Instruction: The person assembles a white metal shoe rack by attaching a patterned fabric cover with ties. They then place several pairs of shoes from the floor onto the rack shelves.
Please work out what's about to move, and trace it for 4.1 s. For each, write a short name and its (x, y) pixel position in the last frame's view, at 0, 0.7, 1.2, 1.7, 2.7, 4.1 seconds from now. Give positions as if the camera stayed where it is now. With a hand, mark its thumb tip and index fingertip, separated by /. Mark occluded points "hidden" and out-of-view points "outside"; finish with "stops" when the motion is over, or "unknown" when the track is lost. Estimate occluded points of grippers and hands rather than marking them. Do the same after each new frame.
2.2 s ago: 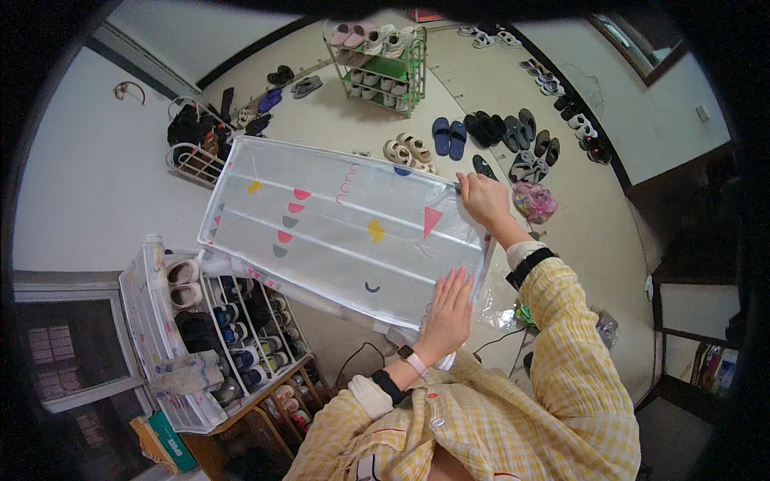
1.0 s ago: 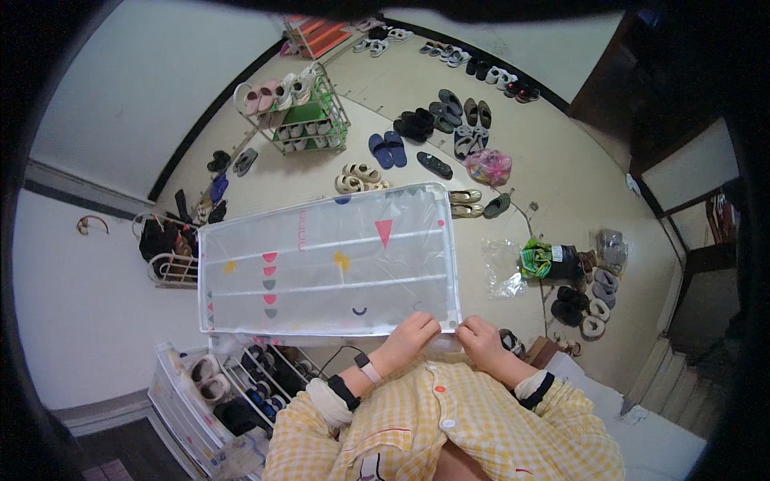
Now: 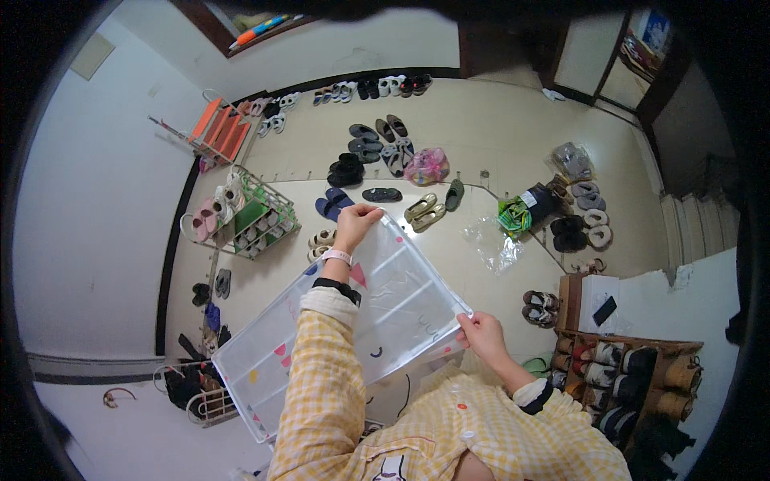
white shoe rack with patterned cover: (361, 322) (365, 313) (368, 314) (325, 343) (288, 380) (296, 364)
left hand: (381, 211)/(377, 212) (374, 213)/(371, 216) (370, 212)/(368, 217) (282, 354)/(263, 343) (269, 433)/(271, 432) (312, 402)/(317, 406)
right hand: (459, 317)/(464, 328) (456, 321)/(453, 332) (453, 322)/(451, 332) (468, 301)/(484, 312) (226, 346)/(224, 337) (222, 338)/(236, 328)

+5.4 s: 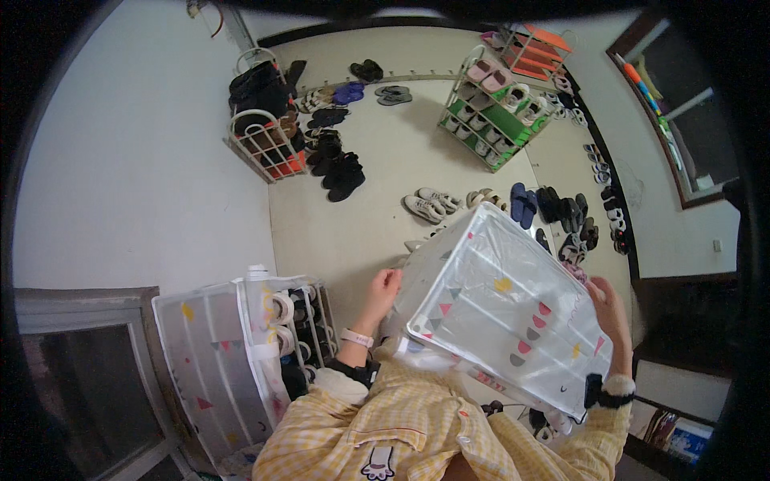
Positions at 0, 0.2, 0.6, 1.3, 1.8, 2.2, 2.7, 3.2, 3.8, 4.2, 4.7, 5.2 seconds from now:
white shoe rack with patterned cover: (517, 315) (524, 312) (528, 312) (572, 271) (513, 143) (452, 61) (524, 136) (596, 386) (595, 372) (612, 373) (588, 338) (488, 338)
left hand: (399, 277)/(398, 280) (435, 287)/(425, 284) (423, 275)/(406, 280) (391, 184)/(380, 201) (148, 116)/(173, 127) (53, 123)/(88, 124) (189, 361)/(203, 311) outside outside outside outside/(466, 473) (393, 460)/(382, 451)
right hand: (591, 288)/(590, 283) (618, 367)/(615, 366) (587, 387)/(582, 387) (680, 301)/(675, 297) (691, 141)/(684, 127) (639, 49)/(630, 38) (651, 64)/(643, 47) (704, 169)/(698, 143) (675, 157)/(667, 135) (677, 179)/(668, 158) (648, 129)/(639, 109) (582, 151)/(573, 132)

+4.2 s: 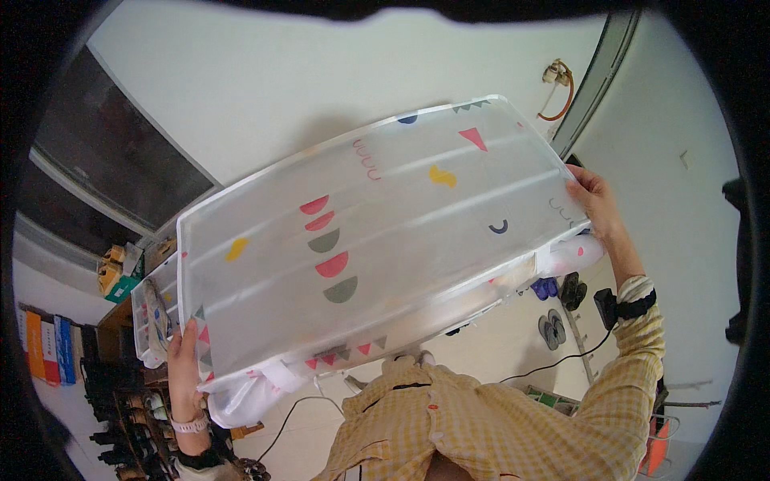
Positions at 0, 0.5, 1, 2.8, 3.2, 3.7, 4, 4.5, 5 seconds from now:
white shoe rack with patterned cover: (379, 234) (383, 234) (351, 243) (362, 264) (365, 264) (369, 263) (366, 259) (370, 252) (363, 248)
left hand: (189, 323)/(199, 320) (235, 329)/(237, 325) (226, 306)/(228, 311) (309, 316)/(291, 293) (313, 309)/(295, 287) (317, 306)/(296, 284) (333, 312)/(315, 285) (303, 307)/(302, 290) (290, 299)/(289, 283)
right hand: (569, 182)/(560, 170) (551, 163)/(545, 152) (496, 195)/(492, 182) (496, 233)/(500, 228) (510, 353)/(511, 355) (502, 352)/(503, 352) (484, 284)/(487, 257) (470, 238)/(460, 229) (480, 232)/(472, 223)

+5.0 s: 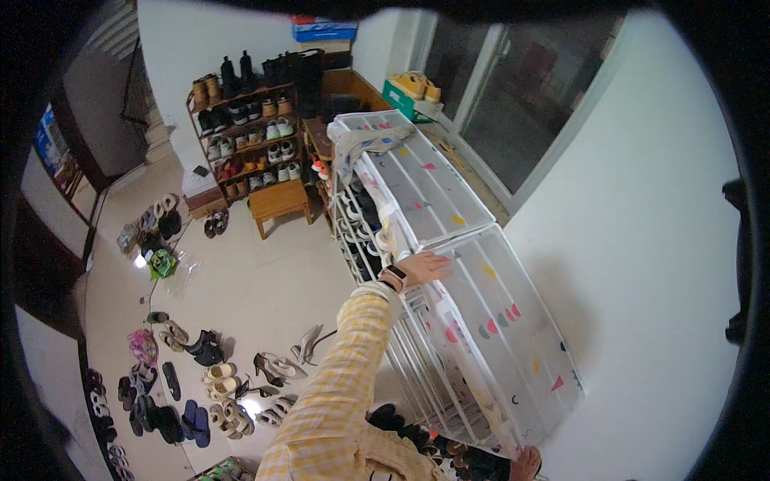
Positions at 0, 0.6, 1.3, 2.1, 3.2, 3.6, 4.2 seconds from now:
white shoe rack with patterned cover: (487, 337) (479, 343) (486, 409) stops
left hand: (432, 276)/(448, 272) (368, 333)/(373, 313) (306, 457)/(304, 456) (251, 379)/(251, 380) (318, 384)/(329, 384) (347, 376)/(356, 373) (384, 439)/(382, 436)
right hand: (513, 457)/(524, 448) (506, 452)/(527, 436) (431, 363)/(430, 347) (357, 305)/(356, 298) (282, 217)/(279, 216) (248, 233)/(244, 233) (259, 324)/(255, 323)

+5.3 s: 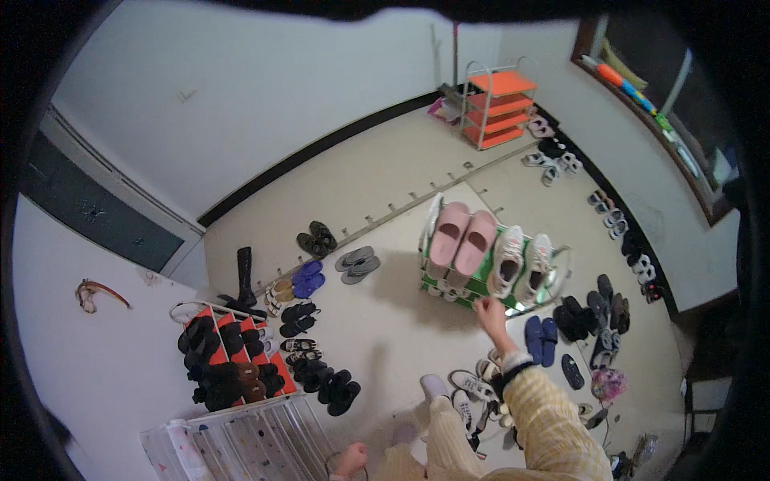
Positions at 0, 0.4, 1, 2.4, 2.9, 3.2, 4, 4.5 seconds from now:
pair of pink slides: (462, 238) (467, 241) (338, 412) outside outside outside outside outside
left hand: (365, 450)/(365, 451) (403, 451)/(402, 453) (371, 441)/(351, 443) outside outside outside outside outside
right hand: (476, 303)/(483, 306) (471, 233)/(487, 235) (367, 409)/(368, 404) outside outside outside (335, 479)/(326, 478) (350, 472)/(345, 467)

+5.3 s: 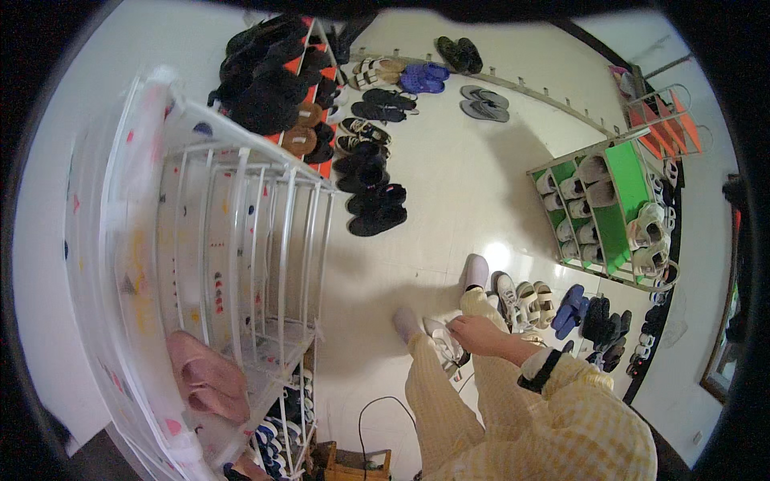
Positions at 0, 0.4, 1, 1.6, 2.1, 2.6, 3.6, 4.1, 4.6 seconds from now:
pair of white chunky sneakers: (650, 240) (650, 240) (643, 238) (618, 241) (318, 279) (251, 325) (275, 322) stops
pair of pale pink fuzzy slippers: hidden hidden hidden hidden hidden hidden hidden outside (297, 349)
left hand: (204, 371)/(199, 370) (330, 372)/(326, 367) (433, 291)/(429, 288) (472, 301)/(463, 299) (370, 320)/(337, 322) (262, 358)/(261, 356) (251, 448)/(241, 447) outside (310, 398)/(295, 390)
right hand: (453, 336)/(451, 328) (546, 293)/(546, 289) (643, 244)/(646, 256) (620, 259)/(627, 265) (361, 296)/(351, 283) (248, 354)/(240, 348) (417, 335)/(411, 328) (422, 331)/(418, 322) (446, 318)/(445, 310)

